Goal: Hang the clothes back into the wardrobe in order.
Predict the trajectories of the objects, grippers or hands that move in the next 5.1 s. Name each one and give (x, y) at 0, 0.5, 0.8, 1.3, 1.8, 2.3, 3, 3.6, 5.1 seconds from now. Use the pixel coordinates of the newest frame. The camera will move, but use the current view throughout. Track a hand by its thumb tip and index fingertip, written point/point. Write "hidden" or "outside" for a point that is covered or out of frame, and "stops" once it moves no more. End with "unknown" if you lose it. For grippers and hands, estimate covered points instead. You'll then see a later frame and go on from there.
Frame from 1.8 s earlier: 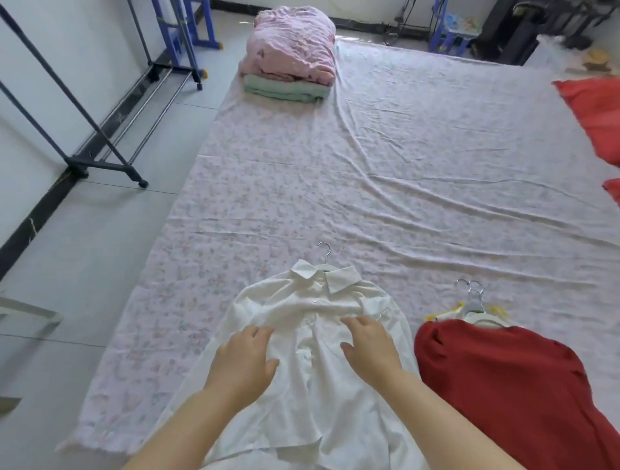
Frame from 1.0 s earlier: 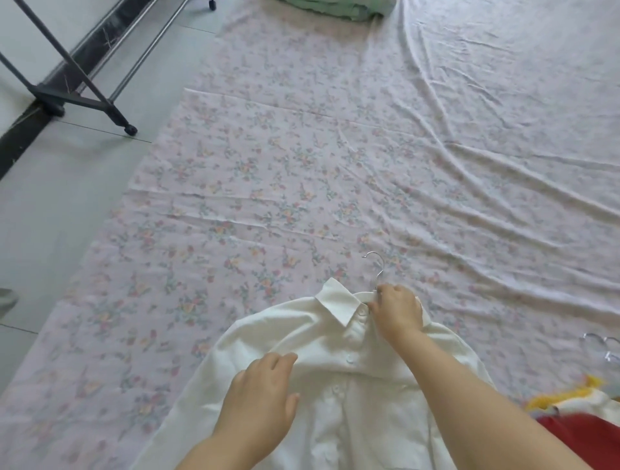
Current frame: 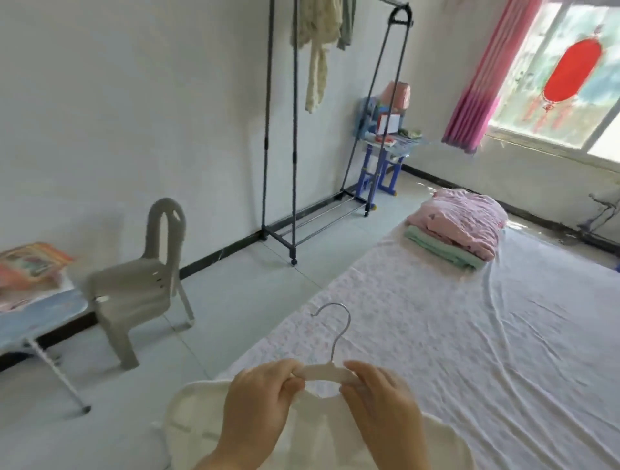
white collared shirt on a hanger: (318, 441) outside hidden hidden hidden hidden hidden hidden hidden
left hand: (305, 381)/(302, 369) outside unknown
right hand: (343, 392)/(344, 372) outside unknown

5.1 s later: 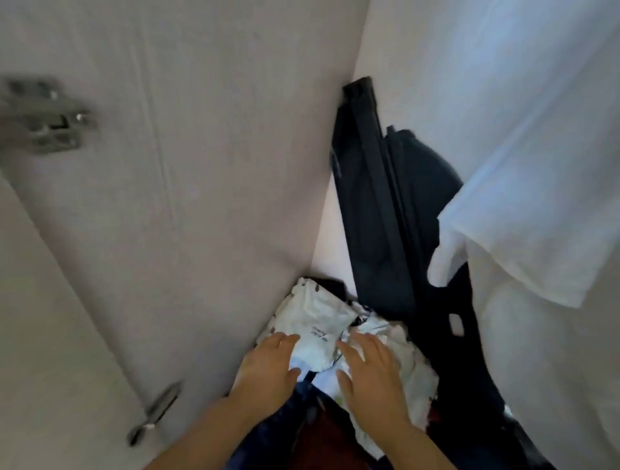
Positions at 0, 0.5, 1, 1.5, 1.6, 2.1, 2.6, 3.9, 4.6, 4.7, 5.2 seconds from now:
left hand: (300, 356)/(298, 322) outside unknown
right hand: (334, 388)/(336, 352) outside unknown

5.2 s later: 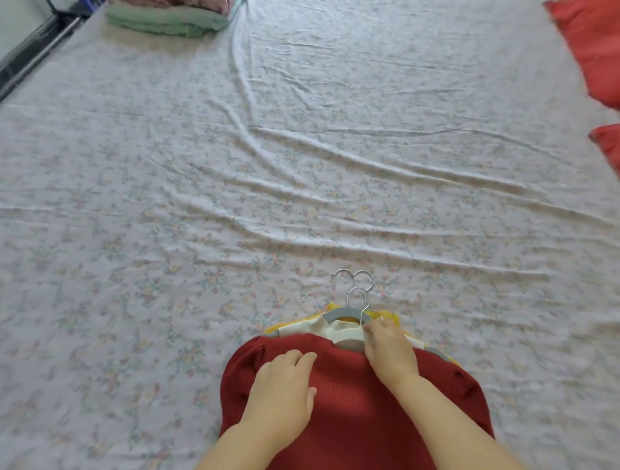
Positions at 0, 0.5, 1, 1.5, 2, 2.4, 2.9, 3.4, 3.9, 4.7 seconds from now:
red ribbed sweater on a hanger: (349, 422) outside outside hidden hidden hidden hidden hidden hidden hidden
left hand: (319, 373)/(319, 335) outside/(332, 419) unknown
right hand: (369, 332)/(363, 320) outside/(350, 419) unknown

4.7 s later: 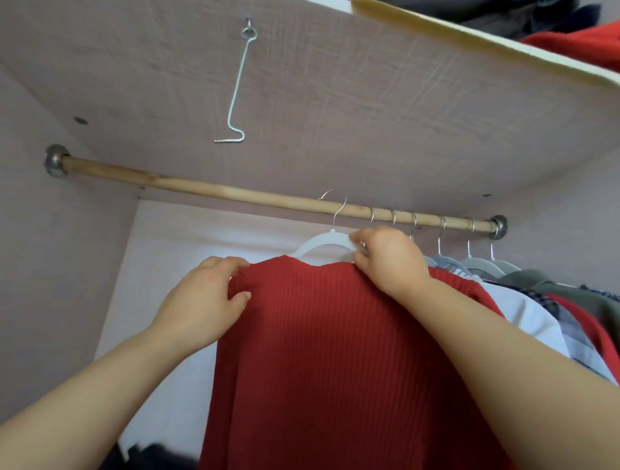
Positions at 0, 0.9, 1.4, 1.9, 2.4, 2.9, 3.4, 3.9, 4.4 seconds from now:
red ribbed sweater on a hanger: (339, 388) (338, 389) (340, 417) (340, 417) (340, 417) hidden hidden hidden hidden
left hand: (248, 288)/(249, 257) (256, 307)/(257, 275) (228, 345)/(228, 307) outside unknown
right hand: (356, 247)/(356, 239) (355, 260)/(357, 257) (340, 311)/(335, 280) outside unknown

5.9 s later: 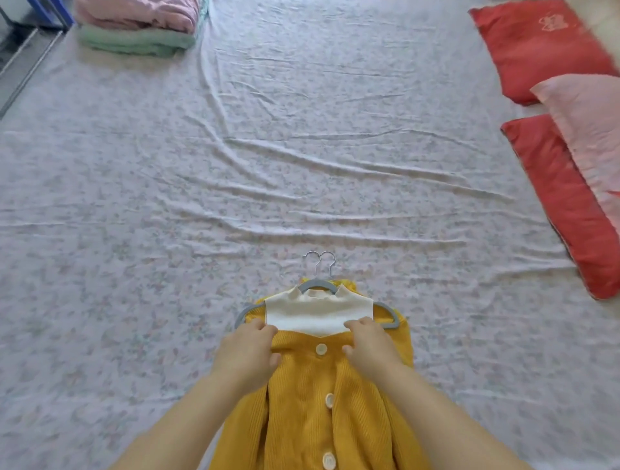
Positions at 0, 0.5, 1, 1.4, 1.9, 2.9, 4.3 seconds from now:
yellow buttoned cardigan with white neck on a hanger: (320, 392) (324, 372) (322, 370) (307, 406) outside hidden hidden
left hand: (282, 344)/(279, 319) (287, 312)/(284, 296) (298, 304)/(293, 278) (265, 357)/(272, 336) unknown
right hand: (342, 341)/(344, 317) (323, 280)/(322, 276) (326, 304)/(319, 287) (305, 349)/(299, 317) outside unknown

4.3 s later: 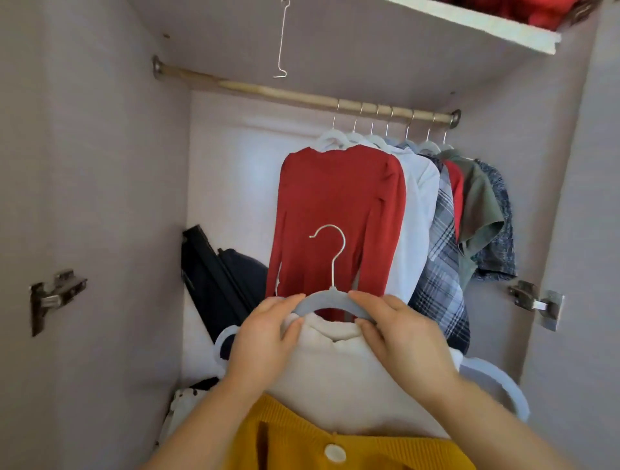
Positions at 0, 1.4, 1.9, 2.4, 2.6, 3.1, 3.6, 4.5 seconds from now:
yellow buttoned cardigan with white neck on a hanger: (339, 441) (306, 214) (307, 239) (307, 239) (307, 239) hidden hidden hidden
left hand: (299, 316)/(303, 290) (264, 170)/(261, 152) (255, 220)/(250, 201) (186, 392)/(170, 374) outside unknown
right hand: (356, 319)/(345, 289) (317, 141)/(321, 134) (279, 235)/(275, 221) (219, 375)/(209, 355) (203, 464)/(182, 445) outside unknown

